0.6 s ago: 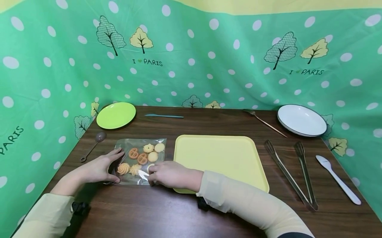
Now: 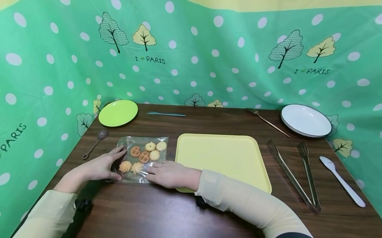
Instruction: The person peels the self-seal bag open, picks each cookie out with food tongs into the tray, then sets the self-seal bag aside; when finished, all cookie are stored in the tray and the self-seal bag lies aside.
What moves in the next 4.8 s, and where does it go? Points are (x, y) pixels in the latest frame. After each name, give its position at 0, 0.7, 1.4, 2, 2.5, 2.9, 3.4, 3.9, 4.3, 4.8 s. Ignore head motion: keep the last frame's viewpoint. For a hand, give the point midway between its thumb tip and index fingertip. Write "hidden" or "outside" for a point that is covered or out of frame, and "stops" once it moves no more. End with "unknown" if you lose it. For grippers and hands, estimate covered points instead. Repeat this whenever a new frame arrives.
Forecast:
right hand: (156, 180) (169, 178) (165, 171) (175, 170) (169, 163) (173, 161) (171, 156) (171, 154) (176, 152) (177, 165)

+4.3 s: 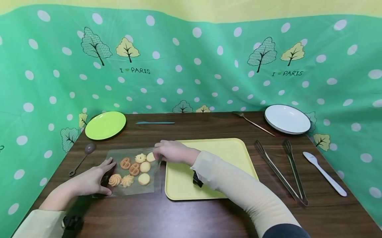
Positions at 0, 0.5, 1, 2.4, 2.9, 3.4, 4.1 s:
left hand: (119, 179) (117, 177) (119, 166) (113, 163) stops
right hand: (166, 159) (167, 172) (169, 174) (169, 179) (192, 166) (273, 155) (297, 171)

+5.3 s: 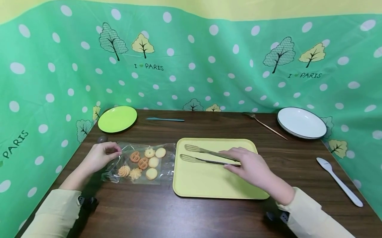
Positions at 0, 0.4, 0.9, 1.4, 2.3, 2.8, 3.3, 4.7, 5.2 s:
metal food tongs: (216, 157) (193, 160) (180, 162) (181, 161) (184, 161) (199, 157) (218, 155) (187, 168) (183, 171)
round pale cookie: (153, 162) (153, 162) (153, 162) (154, 164) (156, 163) (170, 156) (189, 152) stops
right hand: (228, 160) (203, 162) (189, 162) (191, 163) (192, 163) (210, 159) (228, 157) (196, 168) (192, 173)

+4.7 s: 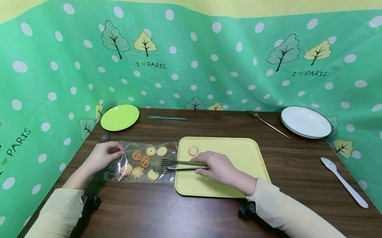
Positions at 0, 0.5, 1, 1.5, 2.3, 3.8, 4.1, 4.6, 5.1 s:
metal food tongs: (189, 167) (184, 170) (184, 170) (197, 162) (238, 156) (192, 155) (189, 153) (188, 153) (191, 153)
round pale cookie: (153, 175) (153, 175) (153, 174) (166, 162) (207, 150) hidden hidden hidden hidden
right hand: (198, 168) (194, 172) (194, 171) (208, 164) (249, 160) (204, 157) (198, 155) (195, 155) (200, 155)

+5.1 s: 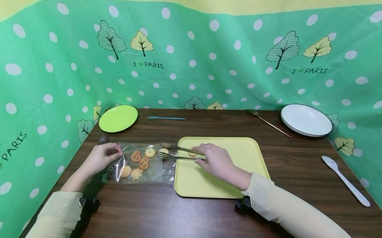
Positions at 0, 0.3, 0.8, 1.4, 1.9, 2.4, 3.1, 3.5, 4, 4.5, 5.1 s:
metal food tongs: (190, 154) (204, 153) (241, 151) (254, 160) (241, 157) (199, 159) (173, 158) (170, 158) (175, 158) (177, 157) (185, 156)
round pale cookie: (164, 153) (175, 149) (211, 142) (224, 151) stops
brown pretzel-shaped cookie: (144, 163) (144, 163) (144, 163) (144, 163) (144, 163) (144, 163) (144, 163) (142, 160) (147, 161) (151, 161) (157, 158)
right hand: (199, 156) (213, 155) (253, 155) (265, 165) (251, 161) (210, 161) (183, 159) (178, 157) (184, 157) (187, 157) (195, 156)

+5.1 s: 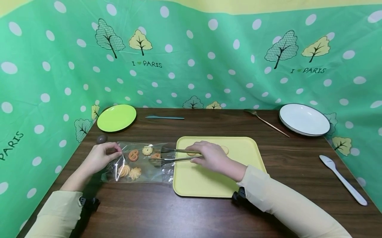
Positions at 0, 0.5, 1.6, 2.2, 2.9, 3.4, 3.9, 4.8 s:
metal food tongs: (183, 155) (210, 151) (268, 160) (251, 156) (198, 160) (175, 165) (164, 166) (178, 161)
brown pretzel-shaped cookie: (156, 158) (182, 150) (238, 151) stops
golden star-shaped cookie: (135, 173) (135, 173) (135, 173) (135, 173) (135, 173) (135, 173) (134, 175) (148, 168)
right hand: (194, 156) (224, 153) (283, 163) (263, 159) (209, 162) (186, 166) (177, 165) (189, 161)

